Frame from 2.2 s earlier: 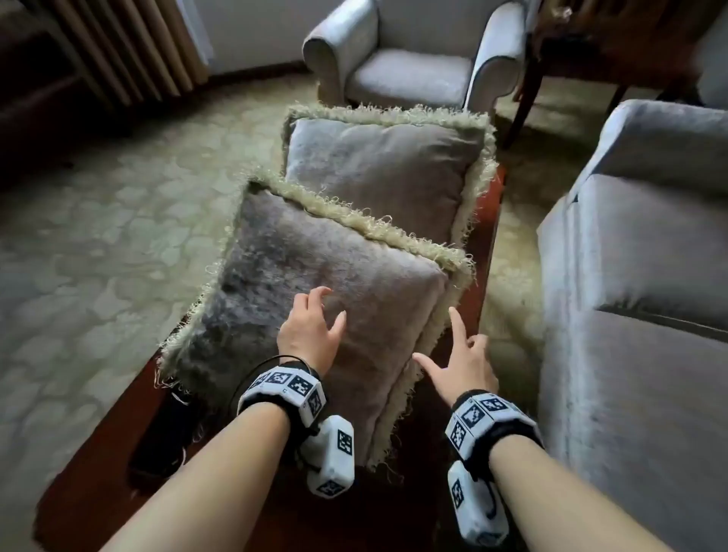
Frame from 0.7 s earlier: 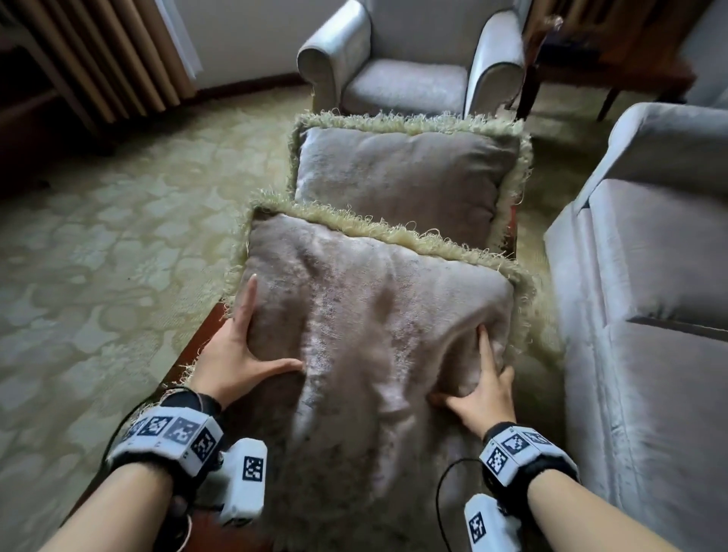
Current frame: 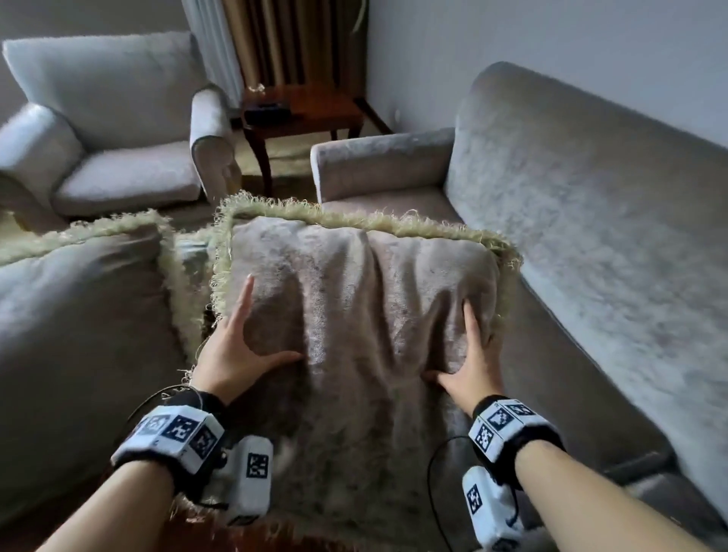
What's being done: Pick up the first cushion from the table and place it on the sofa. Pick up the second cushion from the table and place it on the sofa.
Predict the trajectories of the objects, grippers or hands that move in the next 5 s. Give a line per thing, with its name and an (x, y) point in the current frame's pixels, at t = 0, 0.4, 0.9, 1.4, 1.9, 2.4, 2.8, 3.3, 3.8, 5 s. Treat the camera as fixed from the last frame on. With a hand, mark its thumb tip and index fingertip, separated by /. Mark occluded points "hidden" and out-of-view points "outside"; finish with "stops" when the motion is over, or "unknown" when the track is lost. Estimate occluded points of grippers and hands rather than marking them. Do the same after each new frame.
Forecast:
mottled grey fringed velvet cushion: (362, 370) (585, 328) (711, 367) (692, 365) (627, 268) stops
taupe fringed velvet cushion: (80, 353) (80, 353) (80, 353) (80, 353) (80, 353) (80, 353) (80, 353) (71, 330) (72, 329) (141, 216)
left hand: (304, 357)/(253, 270) (540, 300)/(518, 224) (646, 344)/(651, 276) (643, 343)/(654, 282) (598, 259)/(599, 249) (355, 219)/(345, 206) (154, 253)/(141, 245) (51, 336)/outside outside (81, 223)/(22, 196)
right hand: (428, 371)/(470, 299) (638, 358)/(725, 307) outside outside (686, 269)/(685, 268) (410, 201)/(409, 198) (208, 243)/(210, 233) (121, 312)/(128, 251) (103, 326)/(135, 264) (194, 222)/(205, 157)

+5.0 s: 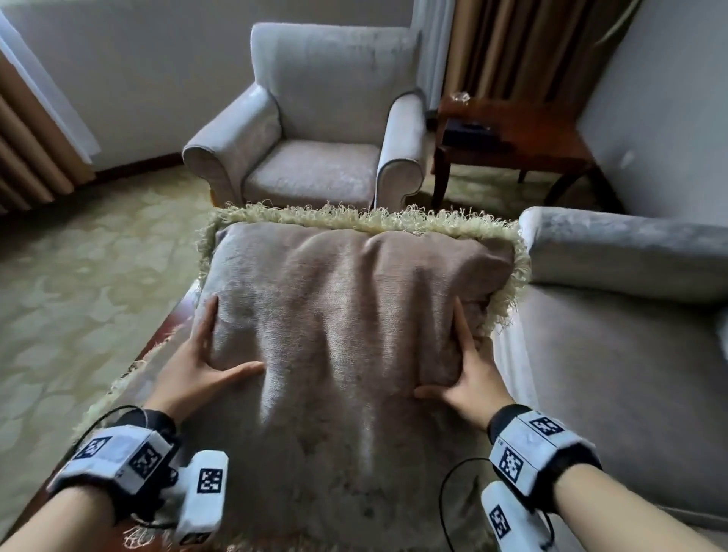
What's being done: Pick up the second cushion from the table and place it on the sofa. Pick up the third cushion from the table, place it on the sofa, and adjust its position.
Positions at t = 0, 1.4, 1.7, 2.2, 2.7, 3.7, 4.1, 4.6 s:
taupe fringed velvet cushion: (347, 376) outside outside outside stops
grey-pink fringed velvet cushion: (359, 377) (359, 377) (359, 377) (359, 377) (359, 377) (359, 377) (243, 355) (244, 362)
left hand: (271, 362)/(219, 288) outside outside outside (461, 270)/(455, 276) (219, 374)/(178, 372) (218, 379)/(162, 386) (209, 393)/(137, 422)
right hand: (410, 392)/(461, 293) outside outside outside (546, 297)/(540, 303) (271, 339)/(251, 307) (269, 331)/(260, 303) (272, 336)/(257, 301)

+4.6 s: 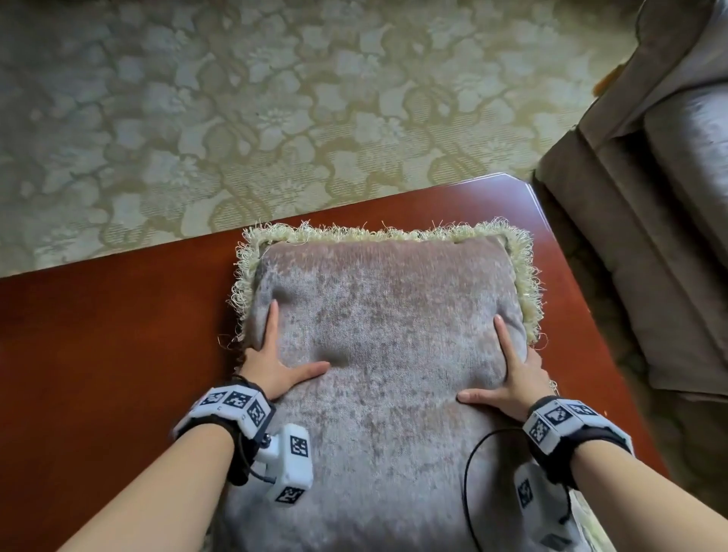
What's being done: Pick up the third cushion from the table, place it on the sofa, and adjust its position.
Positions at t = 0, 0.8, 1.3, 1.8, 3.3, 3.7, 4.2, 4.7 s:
grey-pink fringed velvet cushion: (392, 387) (438, 440) outside hidden hidden hidden hidden hidden
left hand: (334, 363)/(271, 297) (344, 385)/(289, 250) outside unknown
right hand: (455, 394)/(496, 312) (532, 465)/(633, 361) unknown

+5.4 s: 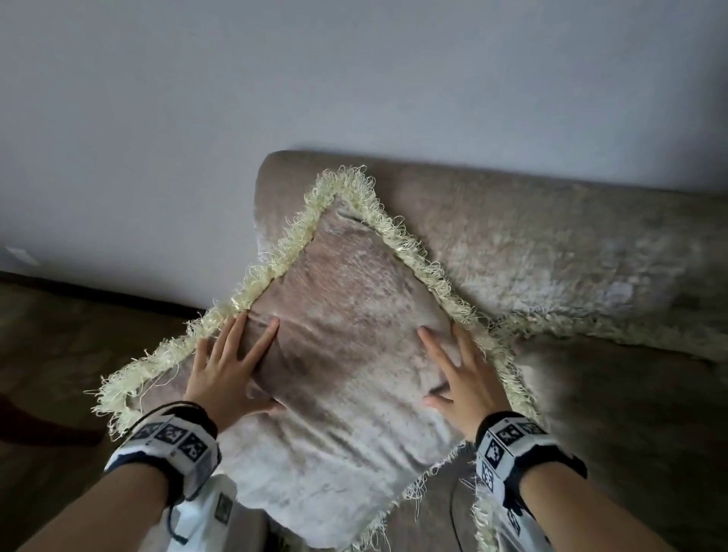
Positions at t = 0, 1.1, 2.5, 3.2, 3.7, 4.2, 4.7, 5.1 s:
taupe fringed velvet cushion: (631, 432) outside outside (669, 429) (643, 417) (623, 412) stops
grey-pink fringed velvet cushion: (330, 376) (452, 380) (452, 380) (452, 380) (452, 380) (452, 380) (452, 380) hidden
left hand: (294, 413)/(277, 320) (690, 466)/outside outside (645, 482)/(598, 363) (638, 456)/(613, 356) outside/(677, 388) outside outside
right hand: (422, 399)/(424, 323) outside outside outside outside outside outside outside

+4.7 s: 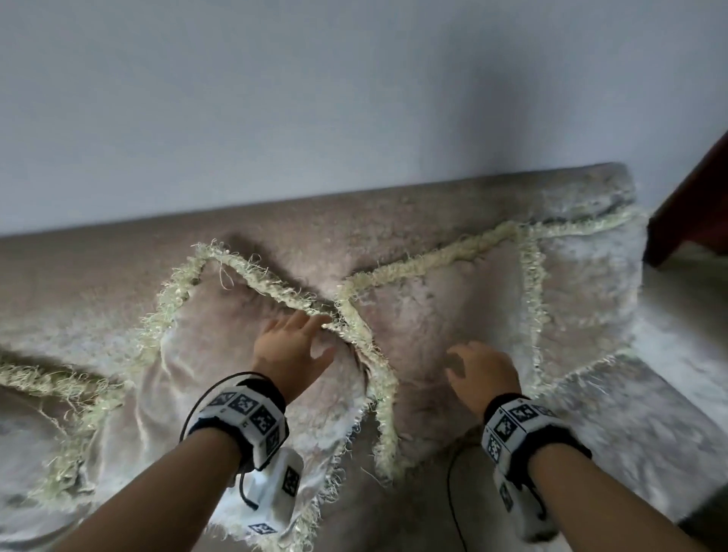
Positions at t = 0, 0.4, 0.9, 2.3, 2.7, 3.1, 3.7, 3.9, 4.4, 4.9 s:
mottled grey fringed velvet cushion: (444, 341) (444, 341) (445, 336) (433, 310) (427, 330) (423, 333) (418, 342) (420, 340) (395, 331) (395, 331)
left hand: (335, 350)/(328, 328) (469, 329)/(458, 281) (469, 318)/(456, 255) (451, 287)/(399, 253) (439, 335)/(402, 278) (444, 341)/(403, 288) (433, 328)/(408, 280) (425, 320)/(422, 298) (538, 301)/(540, 275) (607, 285)/(603, 241)
right hand: (444, 363)/(445, 347) (528, 359)/(540, 301) (511, 335)/(520, 287) (493, 275)/(484, 214) (473, 311)/(477, 248) (480, 315)/(483, 254) (494, 303)/(484, 255) (519, 316)/(501, 269) (606, 313)/(595, 273) (635, 292)/(631, 260)

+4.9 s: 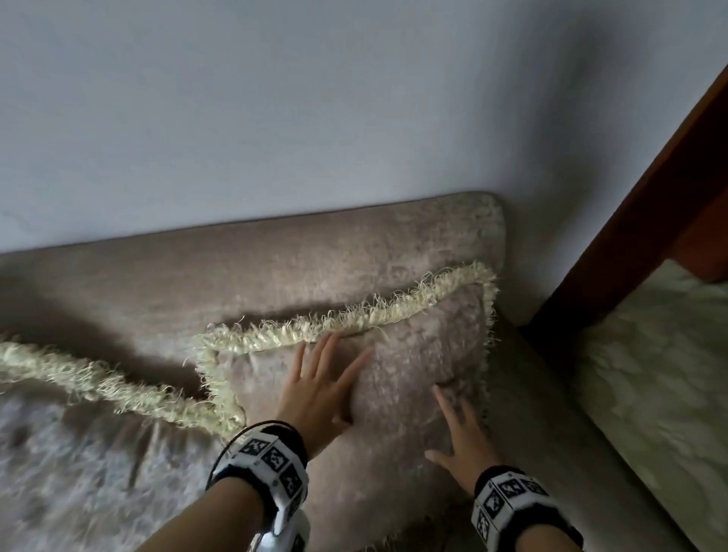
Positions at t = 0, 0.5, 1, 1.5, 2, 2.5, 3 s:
brownish fringed velvet cushion: (370, 415) (377, 400) (373, 405) (401, 358) (344, 400) (354, 396) (355, 402)
left hand: (350, 448)/(363, 356) (363, 405)/(350, 330) (361, 429)/(348, 351) (384, 393)/(335, 322) (298, 462)/(264, 357) (342, 459)/(323, 355) (323, 460)/(334, 374)
right hand: (425, 449)/(436, 381) (426, 422)/(472, 351) (420, 423)/(460, 363) (461, 357)/(493, 262) (385, 383)/(407, 293) (385, 411)/(408, 324) (409, 416)/(431, 333)

